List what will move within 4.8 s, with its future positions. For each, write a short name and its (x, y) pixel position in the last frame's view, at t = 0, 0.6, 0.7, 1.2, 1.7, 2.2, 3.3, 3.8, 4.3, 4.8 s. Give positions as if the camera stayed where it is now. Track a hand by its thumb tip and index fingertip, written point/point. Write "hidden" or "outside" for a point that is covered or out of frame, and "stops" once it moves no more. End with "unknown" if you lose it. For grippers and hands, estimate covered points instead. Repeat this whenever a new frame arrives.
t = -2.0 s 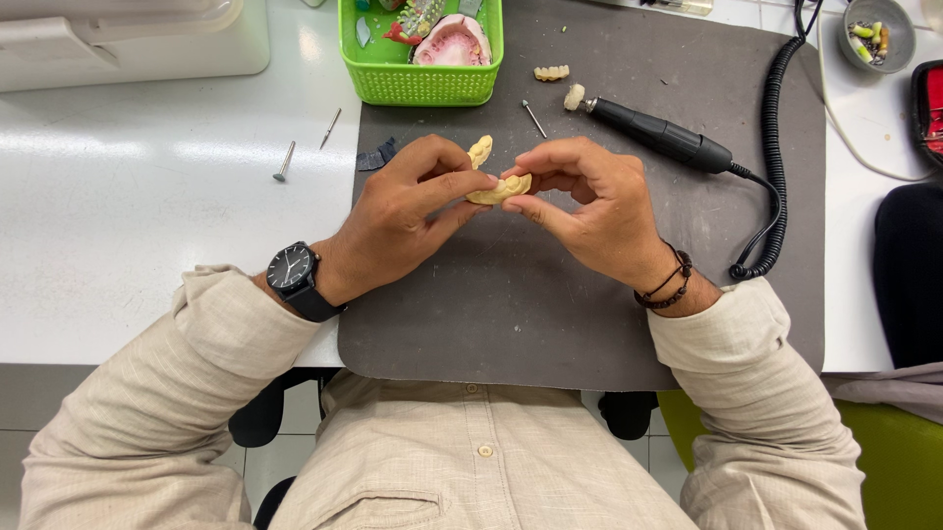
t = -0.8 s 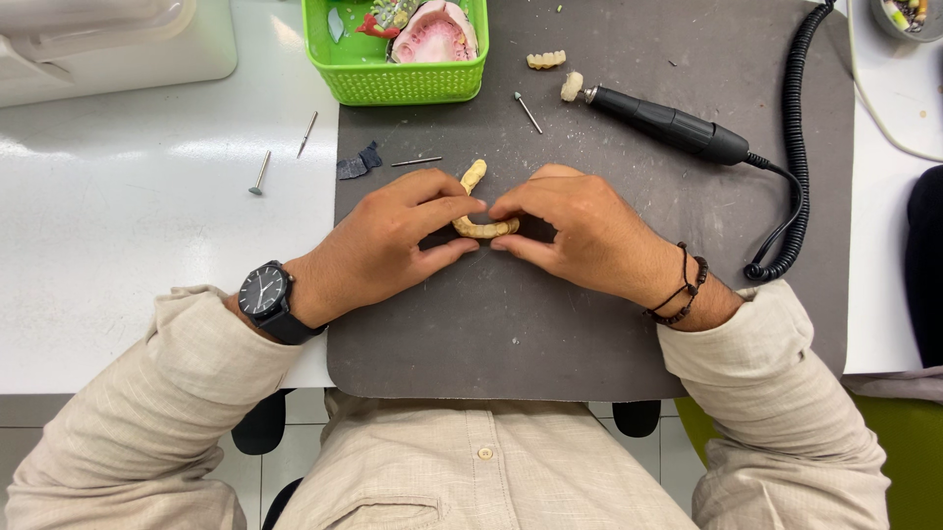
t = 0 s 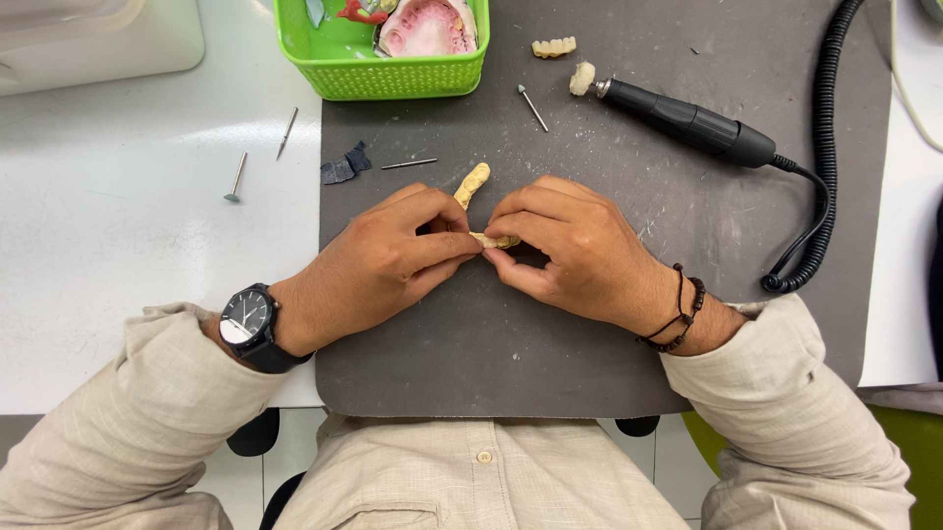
right hand: (492, 252)/(494, 236) (492, 258)/(496, 239) (491, 259)/(494, 238) (497, 256)/(498, 245) (496, 265)/(498, 241) (493, 261)/(497, 242) (494, 258)/(497, 243) (492, 257)/(495, 242) (492, 259)/(495, 237) (502, 277)/(499, 253)

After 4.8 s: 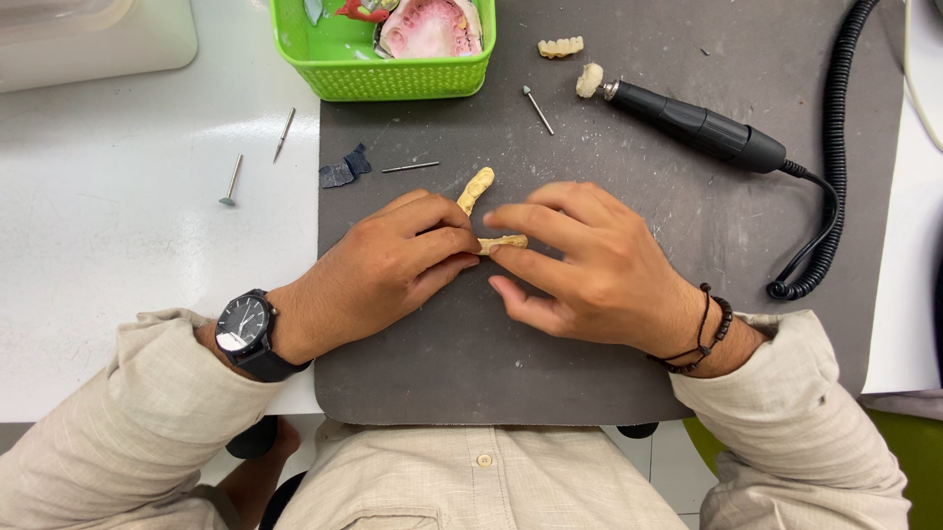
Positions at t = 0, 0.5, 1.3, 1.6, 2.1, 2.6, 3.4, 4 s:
left hand: (468, 274)/(471, 249) (470, 269)/(481, 240) (468, 266)/(477, 204) (470, 270)/(485, 192) (474, 272)/(490, 195) (475, 270)/(492, 217) (474, 272)/(495, 204) (476, 272)/(495, 192)
right hand: (503, 279)/(499, 255) (496, 266)/(493, 242) (488, 261)/(490, 241) (492, 262)/(496, 248) (493, 267)/(497, 246) (495, 270)/(495, 242) (514, 267)/(510, 239) (496, 261)/(500, 246)

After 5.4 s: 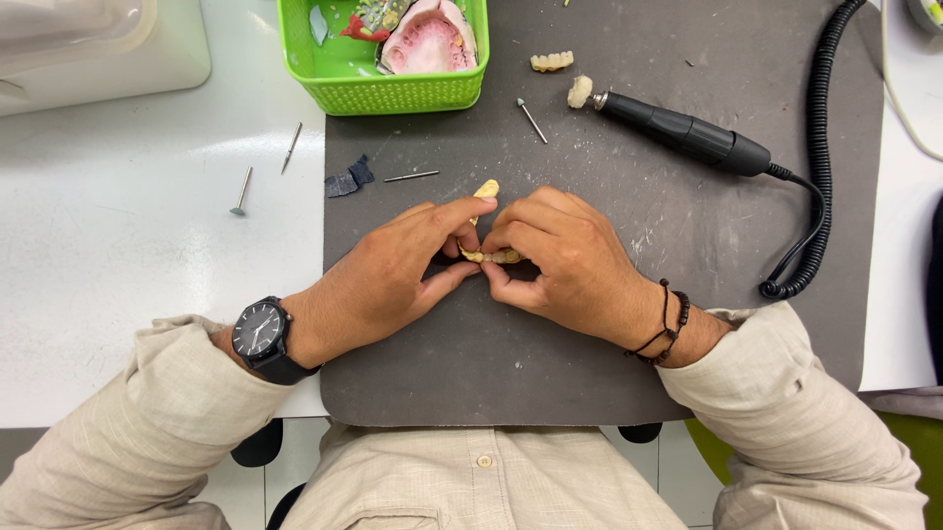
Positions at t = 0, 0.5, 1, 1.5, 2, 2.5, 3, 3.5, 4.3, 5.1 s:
yellow dental arch model: (474, 252) (485, 230) (486, 239) (485, 250) (468, 242) (469, 246) (473, 256) (475, 256) (475, 241) (474, 228)
left hand: (470, 276)/(491, 197) (467, 256)/(477, 196) (472, 262)/(471, 200) (461, 253)/(478, 217) (449, 244)/(473, 237) (477, 274)/(450, 215) (479, 274)/(466, 234) (480, 280)/(467, 238) (466, 259)/(461, 203) (466, 254)/(466, 166)
right hand: (490, 270)/(494, 252) (504, 245)/(504, 194) (503, 267)/(499, 226) (502, 270)/(521, 237) (508, 253)/(521, 233) (506, 263)/(525, 260) (495, 269)/(514, 259) (499, 270)/(501, 259) (494, 271)/(520, 230) (520, 231)/(523, 191)

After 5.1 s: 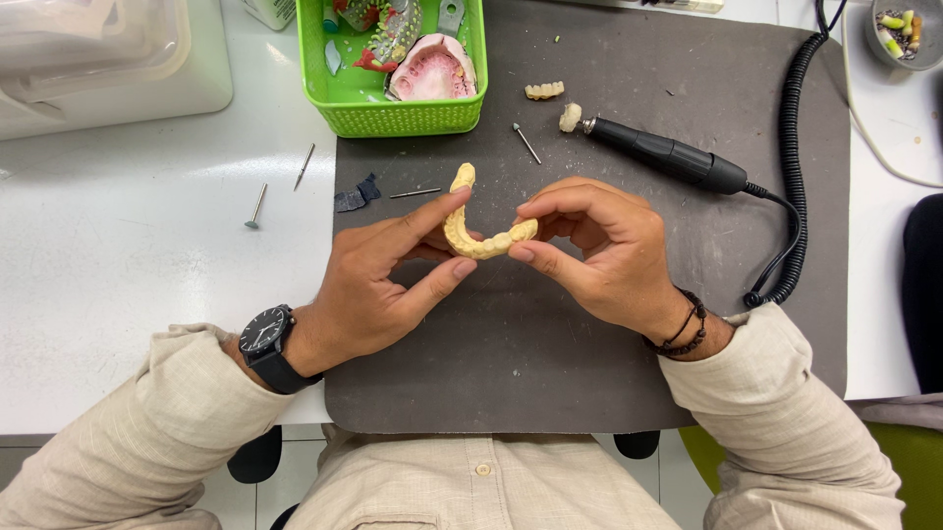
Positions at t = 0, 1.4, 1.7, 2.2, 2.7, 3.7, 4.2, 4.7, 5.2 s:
yellow dental arch model: (474, 244) (476, 231) (475, 249) (481, 269) (487, 263) (491, 243) (507, 263) stops
left hand: (466, 269)/(467, 185) (479, 304)/(439, 265) (467, 278)/(438, 237) (459, 285)/(472, 256) (468, 288)/(478, 251) (453, 240)/(456, 228) (484, 292)/(487, 236) (486, 294)/(486, 246) (479, 280)/(463, 240)
right hand: (518, 248)/(521, 209) (506, 264)/(508, 229) (495, 270)/(494, 224) (486, 291)/(490, 246) (496, 275)/(497, 234) (509, 264)/(492, 212) (504, 278)/(498, 231) stops

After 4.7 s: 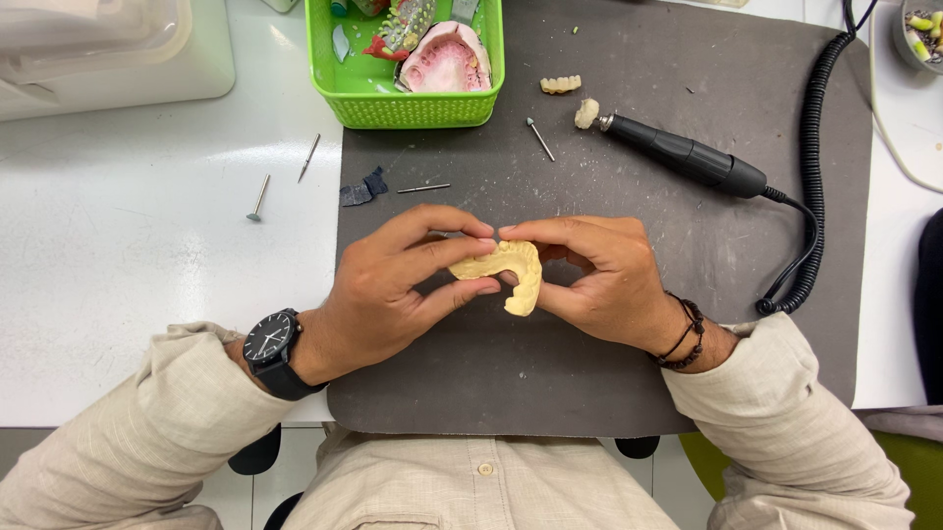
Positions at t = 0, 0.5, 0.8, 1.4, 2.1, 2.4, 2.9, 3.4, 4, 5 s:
yellow dental arch model: (511, 262) (508, 255) (506, 256) (506, 251) (466, 233) (468, 226) (482, 199) (479, 243) (462, 246) (485, 278)
left hand: (490, 290)/(492, 242) (483, 276)/(468, 235) (480, 279)/(469, 220) (476, 270)/(472, 236) (469, 255)/(470, 204) (461, 245)/(467, 203) (470, 259)/(460, 205) (465, 268)/(472, 237) (481, 289)/(473, 181) (473, 292)/(489, 246)
right hand: (506, 277)/(506, 227) (502, 273)/(506, 224) (503, 272)/(505, 224) (517, 259)/(504, 215) (492, 256)/(480, 213) (490, 246)/(476, 202) (482, 238)/(502, 196) (506, 239)/(521, 224) (503, 278)/(521, 253) (498, 291)/(515, 271)

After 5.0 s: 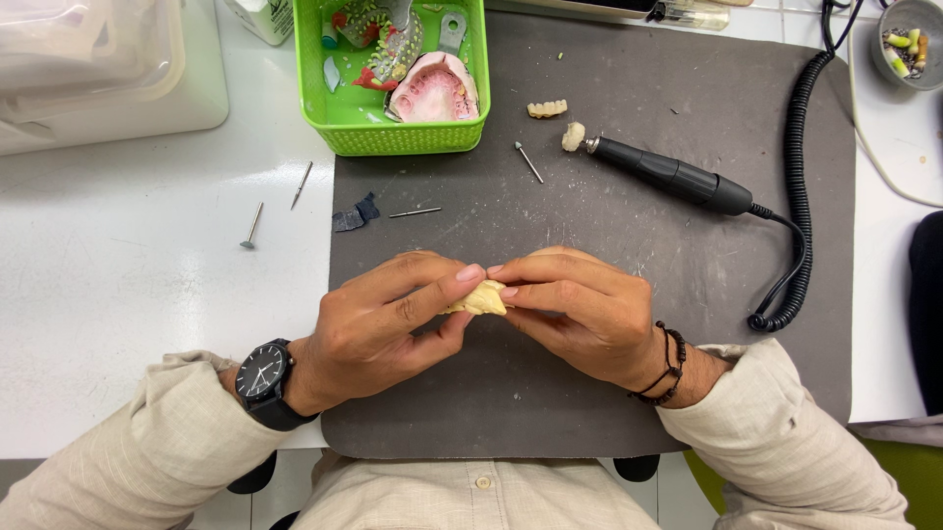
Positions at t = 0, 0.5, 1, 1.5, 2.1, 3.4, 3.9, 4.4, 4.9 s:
yellow dental arch model: (480, 297) (484, 304) (480, 293) (482, 288) (485, 294) (489, 296) (473, 270) (474, 265) (507, 291)
left hand: (468, 310)/(482, 267) (470, 317)/(488, 273) (473, 314)/(482, 252) (469, 306)/(482, 267) (480, 319)/(493, 282) (479, 319)/(492, 260) (479, 309)/(473, 221) (467, 301)/(473, 204) (466, 282)/(477, 261)
right hand: (494, 309)/(510, 289) (492, 312)/(490, 296) (494, 313)/(512, 293) (515, 299)/(518, 268) (523, 294)/(521, 263) (504, 305)/(525, 299) (502, 312)/(519, 286) (539, 268)/(529, 249) (515, 277)/(488, 257)

